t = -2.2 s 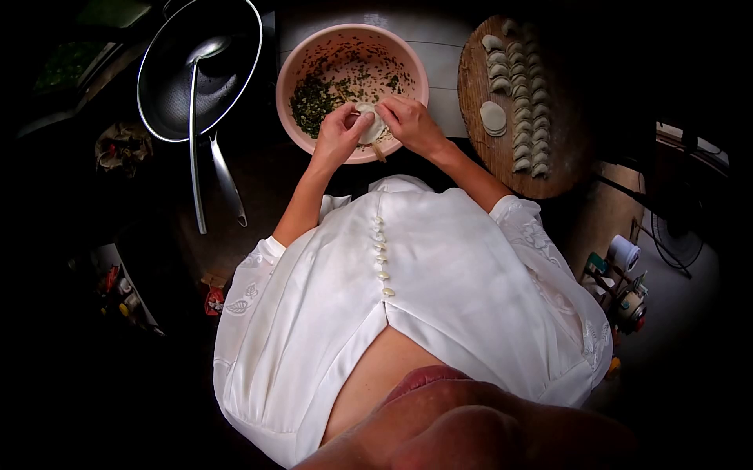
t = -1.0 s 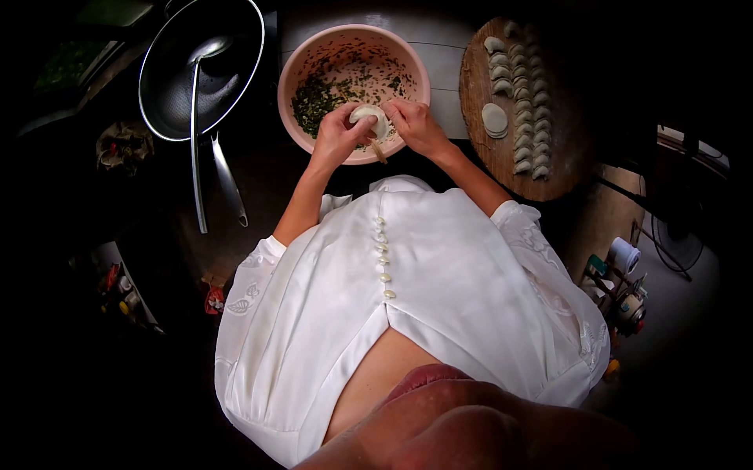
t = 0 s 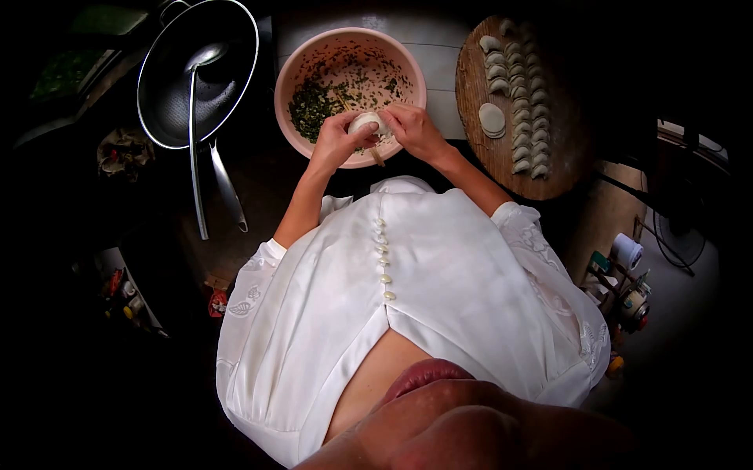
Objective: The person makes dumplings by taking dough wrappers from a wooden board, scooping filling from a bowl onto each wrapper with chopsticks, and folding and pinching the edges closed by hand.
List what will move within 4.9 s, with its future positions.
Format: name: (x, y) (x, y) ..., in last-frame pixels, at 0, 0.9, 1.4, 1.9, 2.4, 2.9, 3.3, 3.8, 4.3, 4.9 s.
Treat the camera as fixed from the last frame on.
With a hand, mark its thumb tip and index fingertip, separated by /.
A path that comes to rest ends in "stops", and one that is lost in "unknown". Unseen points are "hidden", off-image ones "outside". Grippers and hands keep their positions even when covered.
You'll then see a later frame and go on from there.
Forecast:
folded white dumpling: (367, 122) (391, 119) (418, 111) (442, 122) (463, 134) (492, 135) (520, 140) (501, 107) (497, 100) (500, 100)
left hand: (375, 126)/(374, 120) (401, 121)/(401, 119) (430, 115)/(429, 114) (458, 127)/(453, 122) (467, 132)/(461, 126) (497, 145)/(509, 123) (501, 117)/(504, 106) (490, 123)/(489, 118) (487, 121)/(484, 116) (481, 124)/(477, 119)
right hand: (383, 116)/(385, 117) (413, 114)/(416, 115) (448, 115)/(447, 117) (468, 121)/(467, 115) (479, 140)/(488, 117) (492, 136)/(498, 121) (525, 144)/(526, 133) (512, 113)/(511, 99) (510, 104)/(508, 90) (498, 123)/(496, 111)

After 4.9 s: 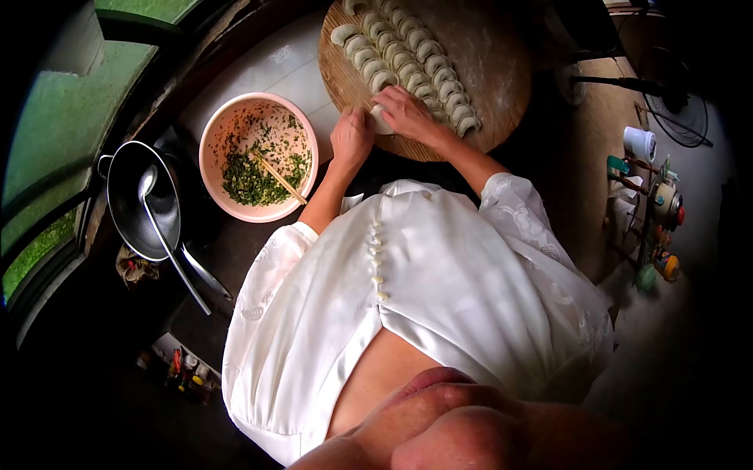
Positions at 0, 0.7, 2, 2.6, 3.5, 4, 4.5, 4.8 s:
round dough wrapper: (380, 120) (384, 115) (244, 230) (242, 223) (243, 222) (241, 203) (244, 191) (238, 204)
pair of wooden chopsticks: (281, 179) (281, 179) (258, 165) (250, 158) (267, 157) (259, 163) (256, 214) (266, 160)
left hand: (369, 119)/(364, 116) (381, 126)/(378, 119) (234, 230)/(239, 217) (232, 223)/(238, 212) (230, 223)/(238, 209) (226, 208)/(233, 194) (229, 196)/(237, 182) (224, 210)/(232, 194)
right hand: (383, 110)/(375, 100) (395, 121)/(392, 117) (253, 172)/(250, 169) (245, 161)/(246, 158) (260, 152)/(262, 156) (255, 154)/(256, 158) (253, 216)/(247, 214) (260, 155)/(262, 154)

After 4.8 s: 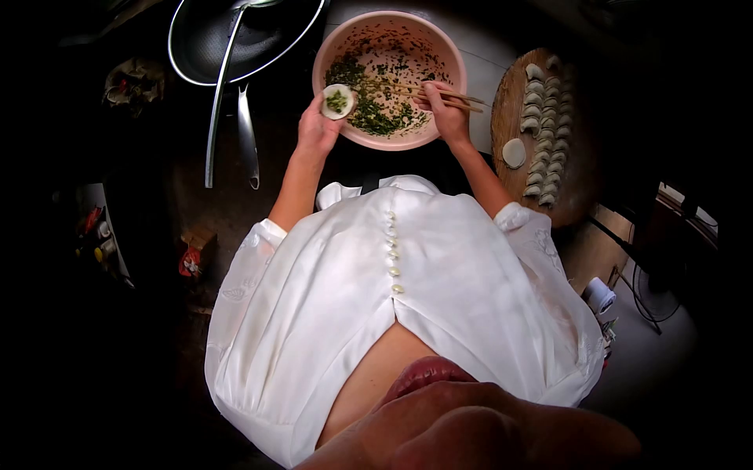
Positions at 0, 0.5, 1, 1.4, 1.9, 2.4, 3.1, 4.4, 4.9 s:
round dough wrapper: (338, 101) (320, 111) (322, 111) (344, 99) (356, 89) (361, 88) (363, 95) stops
pair of wooden chopsticks: (426, 93) (401, 96) (404, 93) (421, 89) (421, 112) (437, 102) (435, 92) (435, 101) (435, 103)
left hand: (320, 93)/(338, 88) (303, 103)/(321, 98) (305, 103)/(321, 97) (329, 88)/(342, 84) (343, 78)/(355, 72) (341, 76)/(361, 74) (341, 74)/(365, 78) (346, 76)/(368, 78) (349, 76)/(373, 78)
right hand: (427, 85)/(420, 84) (395, 85)/(389, 88) (405, 84)/(396, 88) (427, 80)/(415, 81) (414, 103)/(411, 100) (436, 97)/(429, 91) (455, 85)/(441, 87) (453, 95)/(440, 95) (455, 98)/(444, 97)

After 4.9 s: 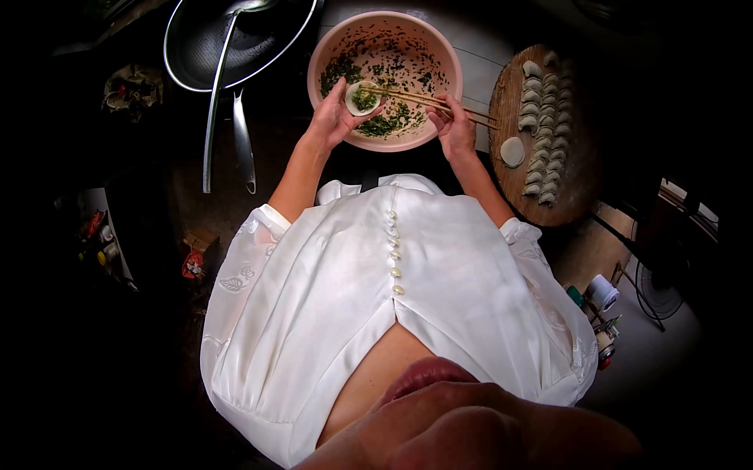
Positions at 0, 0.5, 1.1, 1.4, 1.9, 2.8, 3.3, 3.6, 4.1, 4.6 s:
round dough wrapper: (364, 98) (368, 99) (368, 101) (367, 104) (368, 104) (369, 105) (369, 105) (370, 106) (375, 109) (380, 110)
pair of wooden chopsticks: (431, 103) (429, 98) (433, 95) (433, 93) (433, 99) (430, 99) (409, 123) (387, 141) stops
left hand: (342, 78)/(367, 79) (349, 77)/(374, 83) (349, 78)/(369, 81) (349, 79)/(369, 82) (350, 80)/(368, 83) (351, 80)/(374, 85) (366, 91)/(379, 90) (367, 92)/(380, 92) (374, 94)/(388, 92) (386, 99)/(394, 100)
right hand: (451, 97)/(439, 97) (447, 86)/(434, 89) (446, 81)/(433, 86) (447, 81)/(435, 85) (450, 85)/(438, 88) (447, 87)/(434, 90) (409, 117)/(407, 110) (381, 130)/(375, 124) (387, 123)/(384, 113) (388, 116)/(388, 108)

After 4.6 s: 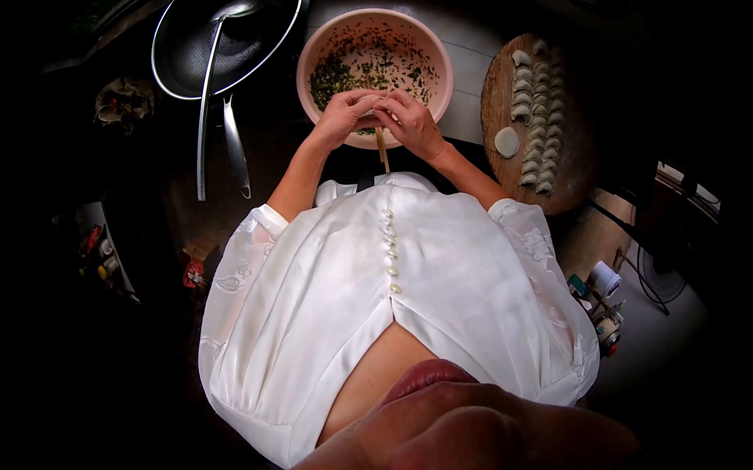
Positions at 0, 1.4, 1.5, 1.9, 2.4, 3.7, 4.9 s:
left hand: (376, 96)/(385, 96) (383, 113)/(385, 93) (381, 111)/(383, 94) (366, 100)/(366, 86) (370, 101)/(371, 88) (380, 103)/(378, 91) (388, 104)/(388, 93)
right hand: (379, 113)/(378, 105) (382, 103)/(379, 95) (384, 102)/(379, 93) (395, 101)/(392, 92) (385, 101)/(384, 94) (398, 101)/(396, 91) (396, 101)/(395, 92)

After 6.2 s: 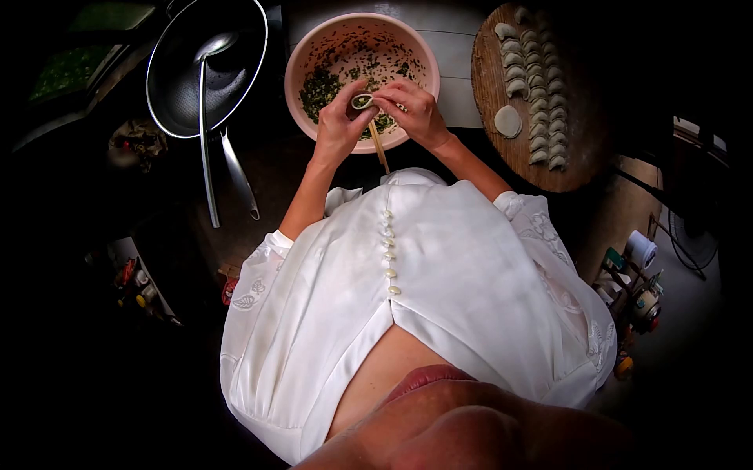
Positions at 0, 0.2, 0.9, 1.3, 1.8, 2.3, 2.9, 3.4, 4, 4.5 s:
round dough wrapper: (362, 101) (363, 98) (368, 99) (372, 97) (374, 98) (375, 99) (376, 99) (378, 97) (380, 101) (384, 108)
left hand: (374, 109)/(365, 83) (375, 104)/(367, 82) (377, 107)/(377, 88) (380, 108)/(379, 88) (380, 109)/(379, 89) (380, 109)/(380, 88) (379, 109)/(377, 88) (380, 107)/(380, 86) (380, 110)/(382, 91) (382, 111)/(384, 97)

